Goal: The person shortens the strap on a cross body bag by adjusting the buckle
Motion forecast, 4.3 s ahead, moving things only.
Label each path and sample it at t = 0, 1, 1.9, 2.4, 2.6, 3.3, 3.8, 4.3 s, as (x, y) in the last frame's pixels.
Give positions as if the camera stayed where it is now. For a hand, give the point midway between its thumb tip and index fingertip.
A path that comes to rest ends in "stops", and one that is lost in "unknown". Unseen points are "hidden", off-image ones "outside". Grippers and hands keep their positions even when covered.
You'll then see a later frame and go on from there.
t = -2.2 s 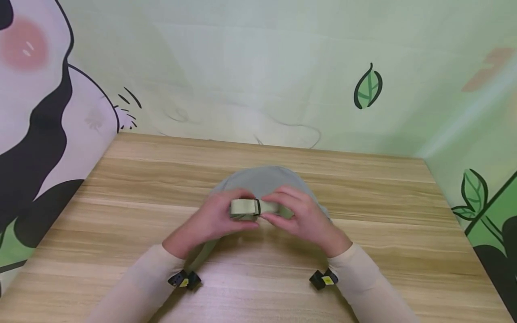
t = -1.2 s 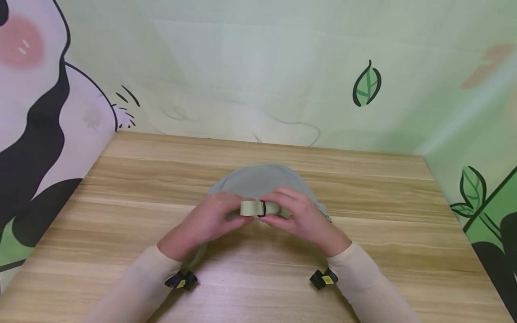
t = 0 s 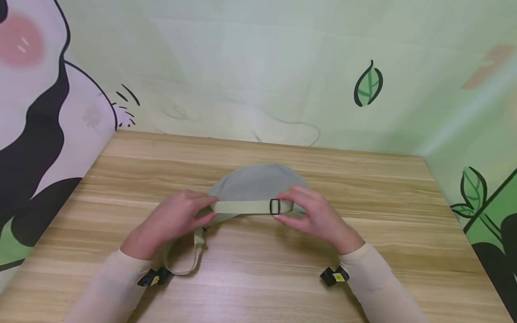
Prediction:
left hand: (218, 205) (255, 208) (254, 205) (252, 205) (249, 204) (251, 203) (253, 203) (256, 206)
right hand: (271, 205) (258, 207) (263, 206) (260, 206) (264, 205) (262, 205) (264, 202) (256, 205)

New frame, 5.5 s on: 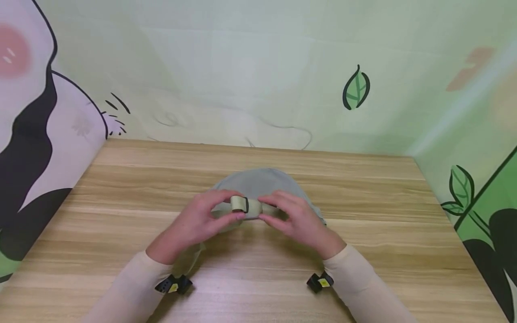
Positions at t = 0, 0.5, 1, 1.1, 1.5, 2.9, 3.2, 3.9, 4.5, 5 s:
left hand: (243, 206) (249, 211) (250, 213) (249, 213) (246, 213) (247, 217) (247, 218) (247, 217) (240, 217) (232, 213)
right hand: (256, 207) (251, 210) (252, 207) (252, 209) (256, 212) (250, 216) (252, 216) (254, 217) (256, 219) (261, 214)

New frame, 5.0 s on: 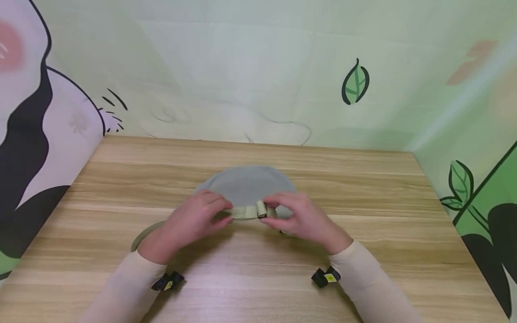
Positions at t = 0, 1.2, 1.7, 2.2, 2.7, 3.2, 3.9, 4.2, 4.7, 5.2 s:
left hand: (231, 210) (216, 212) (254, 211) (250, 209) (254, 206) stops

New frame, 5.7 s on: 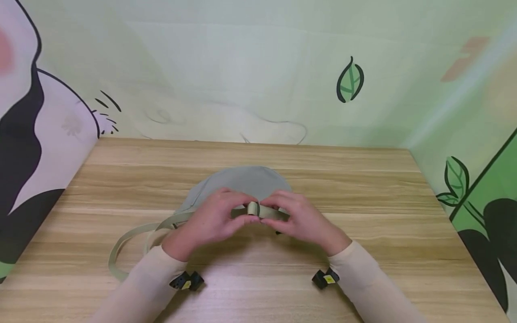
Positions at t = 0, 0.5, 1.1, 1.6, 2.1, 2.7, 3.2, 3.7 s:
left hand: (257, 211) (254, 209) (262, 212) (265, 213) (262, 212) (260, 214) (258, 213) (245, 213)
right hand: (258, 211) (265, 212) (264, 209) (263, 209) (265, 209) (264, 211) (263, 212) (271, 213)

